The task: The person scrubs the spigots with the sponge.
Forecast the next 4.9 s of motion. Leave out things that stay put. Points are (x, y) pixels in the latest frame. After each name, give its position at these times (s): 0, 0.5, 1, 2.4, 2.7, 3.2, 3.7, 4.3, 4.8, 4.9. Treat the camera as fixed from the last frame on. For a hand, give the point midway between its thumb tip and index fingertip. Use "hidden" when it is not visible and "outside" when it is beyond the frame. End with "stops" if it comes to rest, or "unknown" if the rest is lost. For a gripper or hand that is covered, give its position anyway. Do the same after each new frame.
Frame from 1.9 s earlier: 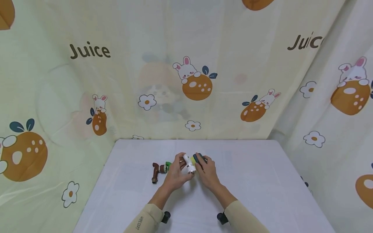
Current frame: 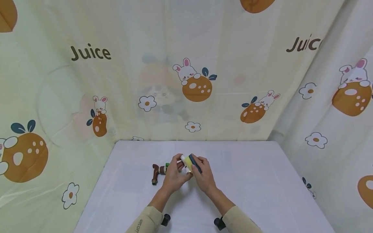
white spigot: (186, 165) (187, 165) (190, 166) (183, 159) (178, 157) (176, 158) (177, 159) (180, 161) (177, 160) (176, 159)
yellow and dark green sponge: (193, 164) (193, 161) (194, 159) (199, 160) (193, 161) (189, 163) (189, 162) (192, 162) stops
left hand: (194, 162) (195, 163) (197, 164) (189, 156) (184, 153) (183, 154) (183, 155) (186, 156) (182, 155) (181, 155)
right hand: (198, 158) (199, 156) (201, 155) (206, 152) (198, 156) (193, 158) (193, 157) (195, 159) (200, 156) (199, 156)

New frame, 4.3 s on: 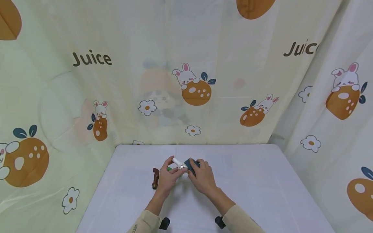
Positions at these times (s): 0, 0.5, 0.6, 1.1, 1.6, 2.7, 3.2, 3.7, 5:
yellow and dark green sponge: (192, 166) (194, 163) (192, 163) (184, 169) (186, 168) (190, 167) (194, 166) (196, 166) (188, 170)

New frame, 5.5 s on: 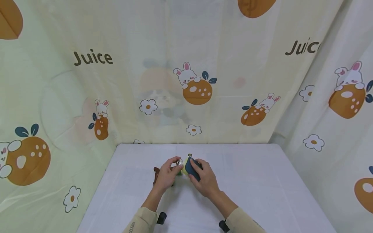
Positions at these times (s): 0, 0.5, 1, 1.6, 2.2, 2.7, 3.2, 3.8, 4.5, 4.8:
white spigot: (182, 163) (185, 170) (187, 172) (185, 169) (179, 164) (180, 164) (183, 168) (184, 169) (183, 168) (182, 167)
yellow and dark green sponge: (192, 168) (195, 166) (198, 166) (201, 166) (191, 169) (191, 169) (193, 167) (196, 165) (200, 165) (195, 166)
right hand: (196, 166) (200, 164) (203, 162) (207, 159) (195, 167) (196, 165) (198, 163) (201, 161) (207, 160) (201, 163)

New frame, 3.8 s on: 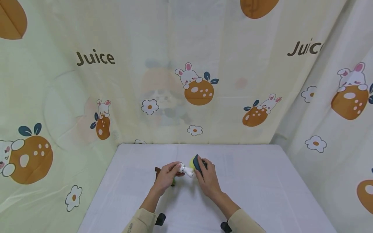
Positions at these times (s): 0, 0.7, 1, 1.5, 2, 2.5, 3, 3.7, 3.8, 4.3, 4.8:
white spigot: (185, 170) (184, 169) (183, 168) (183, 169) (184, 171) (186, 173) (183, 165) (184, 167) (184, 167) (183, 164) (185, 162)
yellow and dark green sponge: (198, 165) (201, 166) (196, 166) (189, 168) (194, 164) (198, 160) (193, 167) (195, 172) (195, 173) (194, 170) (192, 170)
right hand: (202, 161) (208, 161) (202, 163) (193, 168) (197, 163) (202, 159) (198, 165) (200, 167) (199, 168) (198, 165) (197, 163)

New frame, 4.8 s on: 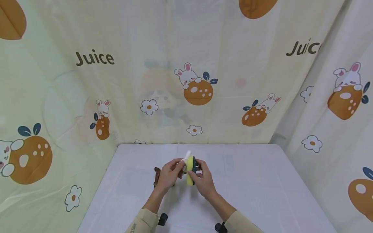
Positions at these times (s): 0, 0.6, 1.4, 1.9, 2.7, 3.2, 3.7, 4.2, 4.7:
white spigot: (185, 162) (186, 163) (184, 162) (183, 166) (183, 168) (183, 169) (183, 175) (185, 173) (186, 172)
yellow and dark green sponge: (191, 170) (195, 170) (194, 166) (195, 165) (195, 165) (195, 165) (192, 165) (194, 163) (195, 162)
left hand: (191, 159) (193, 160) (192, 159) (192, 161) (192, 162) (191, 163) (192, 165) (194, 166) (194, 167)
right hand: (196, 163) (199, 162) (199, 159) (200, 158) (199, 159) (198, 160) (195, 163) (197, 158) (200, 155)

